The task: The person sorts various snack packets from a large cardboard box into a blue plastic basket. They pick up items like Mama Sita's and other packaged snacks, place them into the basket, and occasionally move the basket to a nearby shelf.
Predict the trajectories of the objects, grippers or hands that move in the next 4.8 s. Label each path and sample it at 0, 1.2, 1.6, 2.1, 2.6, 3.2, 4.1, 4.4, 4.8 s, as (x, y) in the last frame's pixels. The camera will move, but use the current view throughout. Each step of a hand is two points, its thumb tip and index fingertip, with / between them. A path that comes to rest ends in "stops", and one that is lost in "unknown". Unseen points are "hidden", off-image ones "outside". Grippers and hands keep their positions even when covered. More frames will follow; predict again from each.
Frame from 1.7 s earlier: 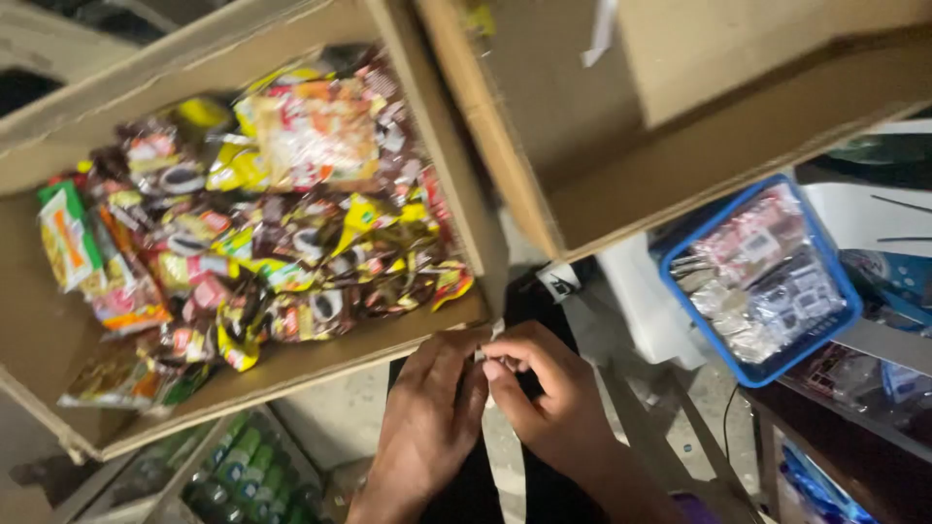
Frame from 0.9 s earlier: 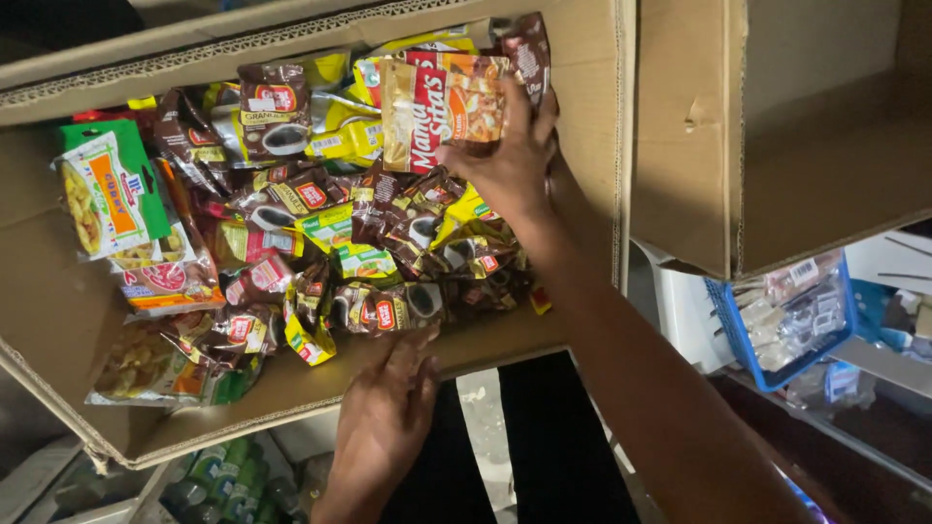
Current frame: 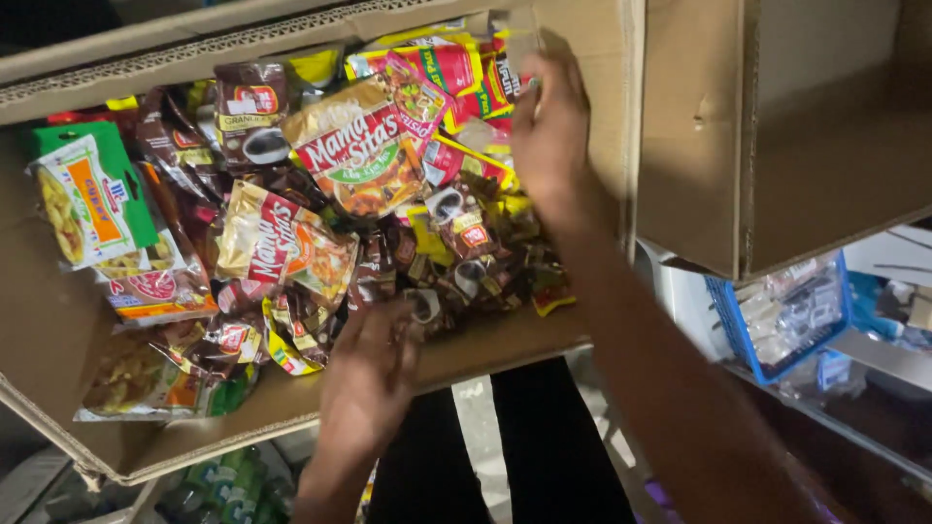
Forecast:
small clear sachet of beige powder: (521, 44) (513, 251) (628, 356) (873, 451) (904, 415) (901, 412) hidden hidden hidden
bunch of brown coffee sachets: (469, 247) (469, 247) (469, 247) (469, 247) (469, 247) (469, 247) (469, 247) (551, 275) (552, 227)
strip of brown coffee sachets: (382, 284) (419, 316) stops
left hand: (414, 330)/(405, 306) (483, 263)/(483, 253) (626, 405)/(620, 385) (891, 471)/(865, 453) (909, 428)/(889, 417) (890, 423)/(891, 406) (590, 392)/(588, 318) (534, 295)/(550, 231) (528, 251)/(536, 168)
right hand: (529, 89)/(532, 55) (540, 263)/(540, 255) (649, 382)/(641, 353) (847, 462)/(848, 451) (888, 429)/(879, 425) (895, 429)/(916, 419) (647, 427)/(662, 387) (577, 284)/(569, 249) (545, 241)/(558, 207)

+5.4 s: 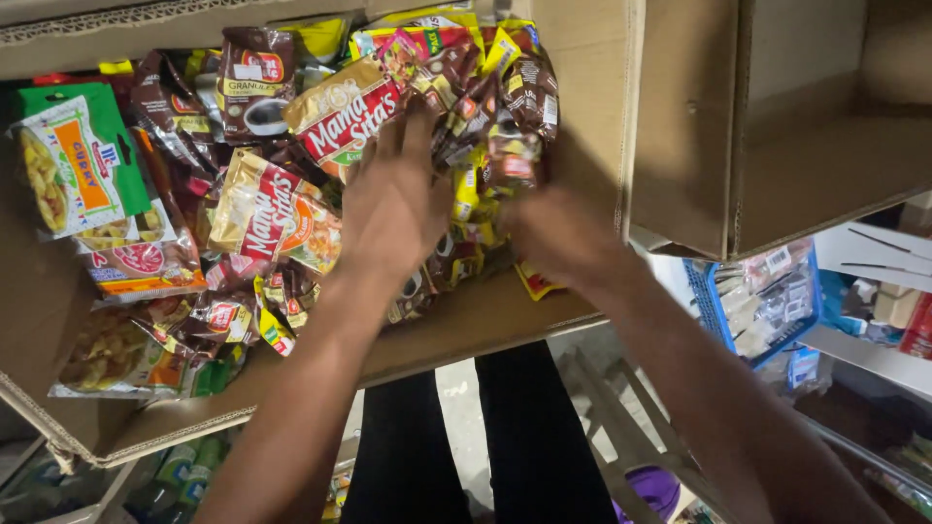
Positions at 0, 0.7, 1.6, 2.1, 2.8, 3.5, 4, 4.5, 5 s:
Mama Sita's packet with orange label: (277, 215) (277, 215) (277, 215) (277, 215) (277, 215) (277, 215) (277, 215) (307, 208) (471, 151)
Mama Sita's packet with green label: (347, 119) (334, 146) stops
small clear sachet of beige powder: hidden hidden (558, 272) (780, 349) (795, 308) hidden hidden hidden hidden
bunch of brown coffee sachets: (498, 116) (479, 119) stops
strip of brown coffee sachets: (362, 263) (362, 263) (362, 263) (362, 263) (362, 263) (362, 263) (362, 263) (392, 264) (539, 222)
left hand: (445, 184)/(425, 112) (399, 265)/(400, 225) (542, 278)/(536, 282) (780, 360)/(767, 355) (793, 322)/(781, 300) (803, 325)/(815, 301) (384, 322)/(347, 291) (365, 285)/(307, 232) (500, 270)/(484, 235)
right hand: (512, 221)/(502, 214) (479, 255)/(475, 248) (600, 297)/(597, 292) (788, 356)/(792, 341) (810, 319)/(813, 304) (805, 307)/(810, 299) (462, 343)/(426, 263) (398, 281)/(383, 246) (564, 204)/(528, 154)

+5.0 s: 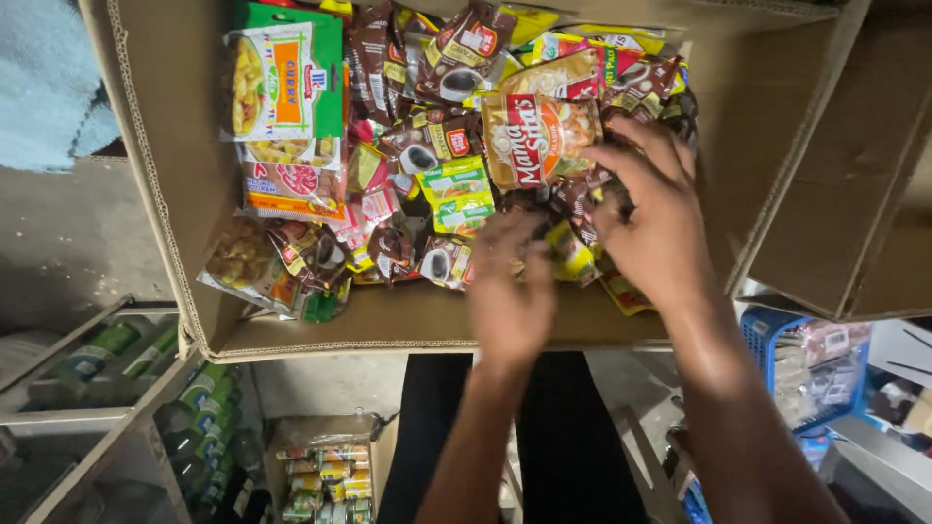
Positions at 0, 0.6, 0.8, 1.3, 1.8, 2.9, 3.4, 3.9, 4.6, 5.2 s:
Mama Sita's packet with orange label: (542, 141) (590, 123) stops
red and white sachet strip: (364, 215) (364, 215) (363, 183) (349, 152) (529, 242) (922, 356) (866, 377) (895, 337) (881, 305) (854, 298)
strip of brown coffee sachets: (585, 211) (661, 190) stops
left hand: (539, 249)/(531, 217) (530, 256)/(497, 210) (501, 262)/(488, 229) (452, 250)/(453, 230) (518, 239)/(523, 210) (794, 346)/(783, 313) (799, 358)/(802, 340) (824, 310)/(828, 293) (814, 319)/(822, 292) (825, 305)/(834, 291)
right hand: (609, 199)/(591, 151) (432, 178)/(441, 160) (405, 179)/(433, 180) (424, 165)/(434, 150) (553, 269)/(552, 242) (777, 364)/(769, 349) (781, 393)/(775, 384) (833, 349)/(822, 344) (843, 307)/(862, 301) (829, 301)/(841, 301)

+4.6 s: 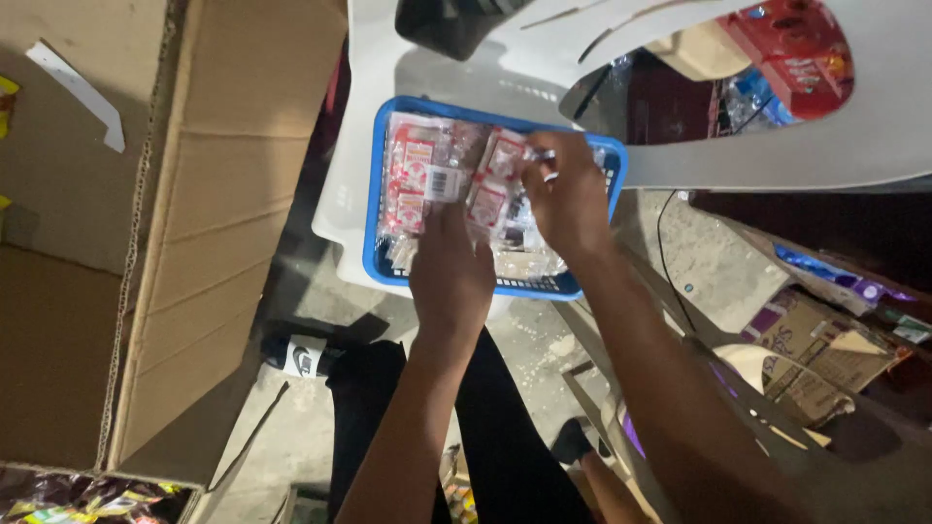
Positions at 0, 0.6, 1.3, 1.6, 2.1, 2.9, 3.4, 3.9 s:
red and white sachet strip: (495, 180) (501, 171) (543, 140) stops
left hand: (485, 238)/(457, 204) (481, 208)/(479, 178) (274, 429)/(267, 406) outside outside outside outside outside
right hand: (524, 170)/(533, 143) (508, 174)/(525, 155) (322, 368)/(319, 343) outside outside outside outside (53, 491)/(48, 457)

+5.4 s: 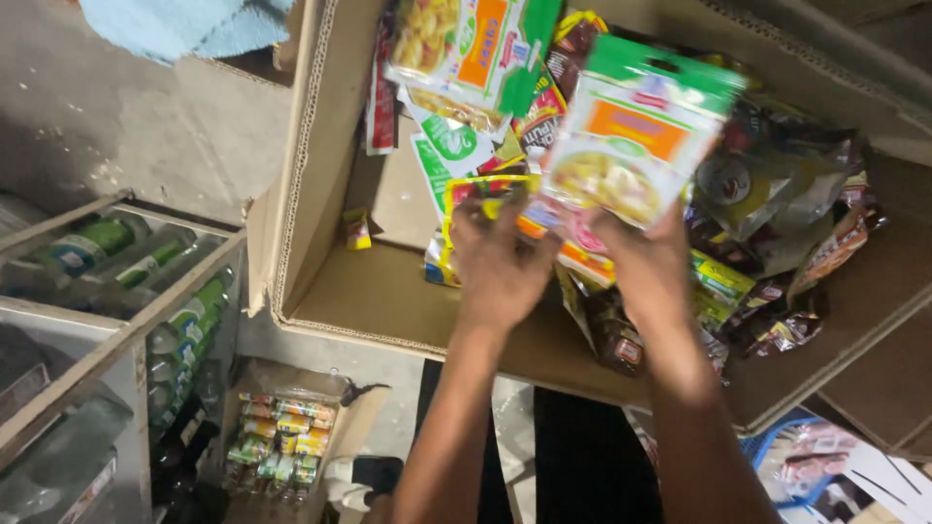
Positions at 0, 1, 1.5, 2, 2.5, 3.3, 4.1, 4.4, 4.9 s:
blue plastic basket of sachets: (801, 463) (801, 463) (801, 463) (801, 463) (830, 432) outside outside outside outside
green McCormick curry packets: (635, 138) (575, 129) (575, 129) hidden hidden hidden hidden hidden hidden
pink and orange seasoning packet: (577, 236) (524, 196) hidden hidden hidden hidden hidden hidden hidden
left hand: (557, 236)/(517, 195) (522, 272)/(500, 233) (669, 397)/(673, 371) (846, 496)/(852, 481) (830, 432)/(818, 397) outside outside unknown
right hand: (586, 216)/(611, 169) (696, 311)/(705, 279) (764, 438)/(761, 419) (873, 519)/(871, 509) (816, 501)/(815, 492) outside outside outside outside

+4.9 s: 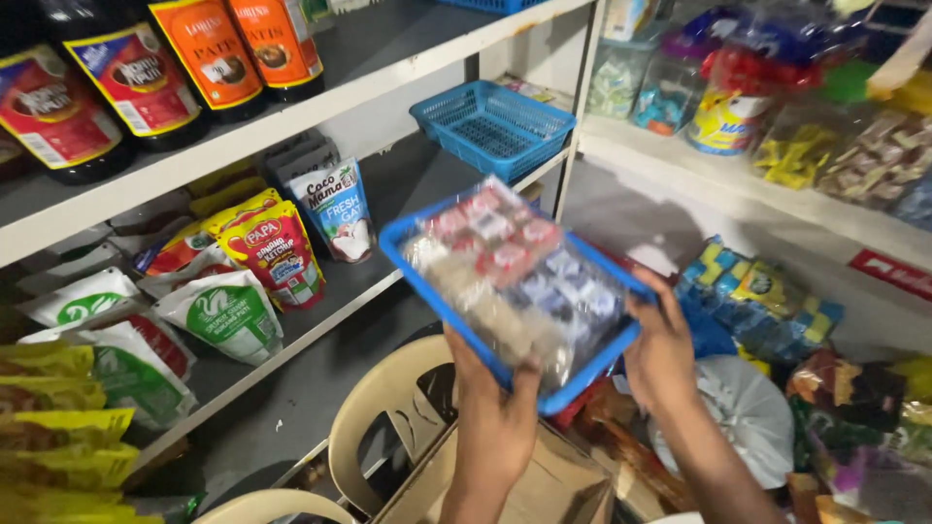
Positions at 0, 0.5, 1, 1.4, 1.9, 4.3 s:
blue plastic basket of sachets: (517, 291) (372, 278) (252, 342) (213, 390) (208, 374) hidden
empty light blue plastic basket: (494, 128) (494, 128) (494, 128) (494, 128) (234, 284) outside
left hand: (529, 359)/(449, 319) (417, 341)/(308, 317) (292, 376)/(194, 411) (255, 428)/(195, 459) (243, 420)/(176, 447) outside
right hand: (635, 302)/(637, 276) (456, 241)/(455, 226) (298, 307)/(332, 276) (258, 357)/(279, 334) (291, 284)/(319, 284) outside

